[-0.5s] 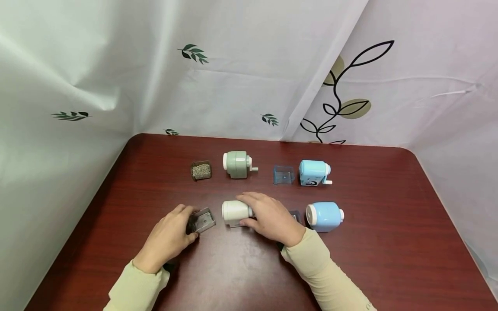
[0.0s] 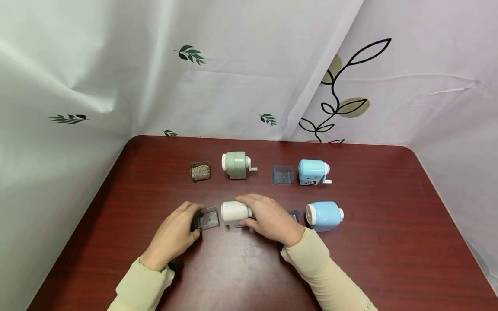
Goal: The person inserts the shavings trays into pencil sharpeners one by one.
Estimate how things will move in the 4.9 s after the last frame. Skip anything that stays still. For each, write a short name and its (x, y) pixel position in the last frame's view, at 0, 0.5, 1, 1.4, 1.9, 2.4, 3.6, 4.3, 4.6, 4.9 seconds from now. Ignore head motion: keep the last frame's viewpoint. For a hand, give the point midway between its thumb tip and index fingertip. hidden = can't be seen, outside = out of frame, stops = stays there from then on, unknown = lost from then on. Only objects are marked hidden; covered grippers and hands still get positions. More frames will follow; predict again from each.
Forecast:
clear grey shavings tray: (208, 219) (213, 218) (217, 217) (218, 219) (220, 219) (222, 219) stops
left hand: (195, 221) (204, 217) (208, 216) (209, 219) (213, 218) (216, 215) (219, 215) (222, 217) stops

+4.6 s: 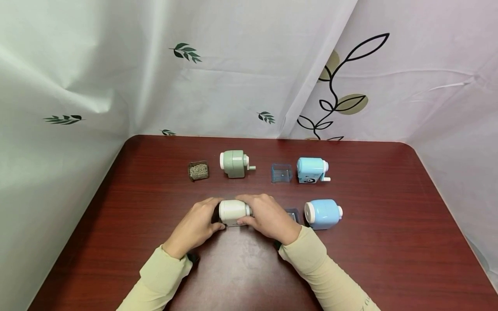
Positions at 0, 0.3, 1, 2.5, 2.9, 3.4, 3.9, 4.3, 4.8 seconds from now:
left hand: (221, 216) (222, 217) (223, 216) (225, 214) (243, 215) (279, 212) (285, 218) (279, 215) (285, 226)
right hand: (231, 212) (231, 212) (231, 212) (237, 205) (278, 201) (310, 207) (314, 214) stops

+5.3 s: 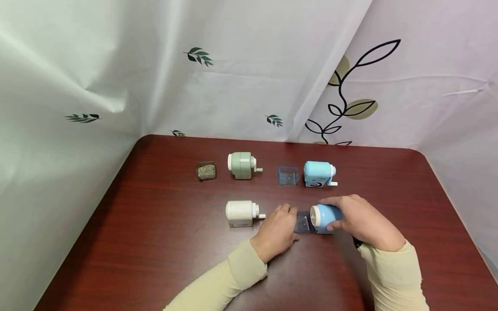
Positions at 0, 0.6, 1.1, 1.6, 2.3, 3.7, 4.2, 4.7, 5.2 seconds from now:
left hand: (296, 227) (300, 226) (302, 225) (302, 225) (306, 224) (312, 223) stops

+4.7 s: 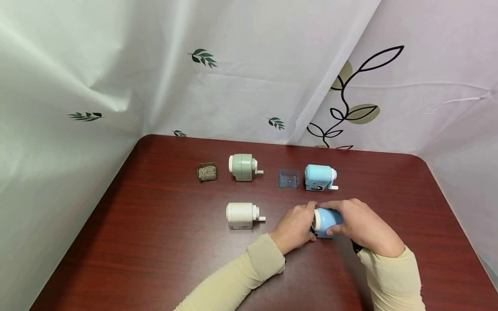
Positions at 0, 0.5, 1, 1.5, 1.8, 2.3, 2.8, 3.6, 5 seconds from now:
left hand: (315, 224) (316, 224) (317, 224) (318, 225) (318, 224) (316, 222) (296, 206) (200, 162) (206, 174)
right hand: (321, 225) (321, 225) (321, 225) (321, 225) (321, 225) (321, 224) (321, 206) (274, 161) (239, 163)

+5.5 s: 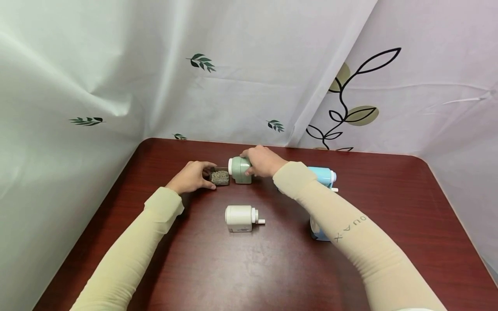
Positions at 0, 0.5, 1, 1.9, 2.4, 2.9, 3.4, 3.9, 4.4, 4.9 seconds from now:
tray filled with pencil shavings: (219, 177) (224, 176) (226, 175) (228, 176) (229, 175) (230, 176) (230, 176) hidden hidden hidden
left hand: (211, 177) (217, 176) (219, 175) (223, 174) (227, 173) (229, 176) (231, 175) stops

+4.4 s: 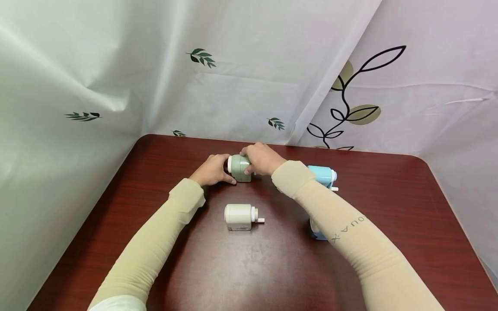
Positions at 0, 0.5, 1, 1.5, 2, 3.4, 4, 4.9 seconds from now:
light blue translucent shavings tray: hidden hidden hidden (288, 180) (288, 180) (294, 184) (297, 185) (300, 185)
left hand: (231, 173) (233, 173) (233, 169) (222, 140) (272, 161) (285, 184) (288, 184) (294, 185)
right hand: (238, 164) (238, 165) (240, 158) (288, 151) (311, 171) (314, 177) stops

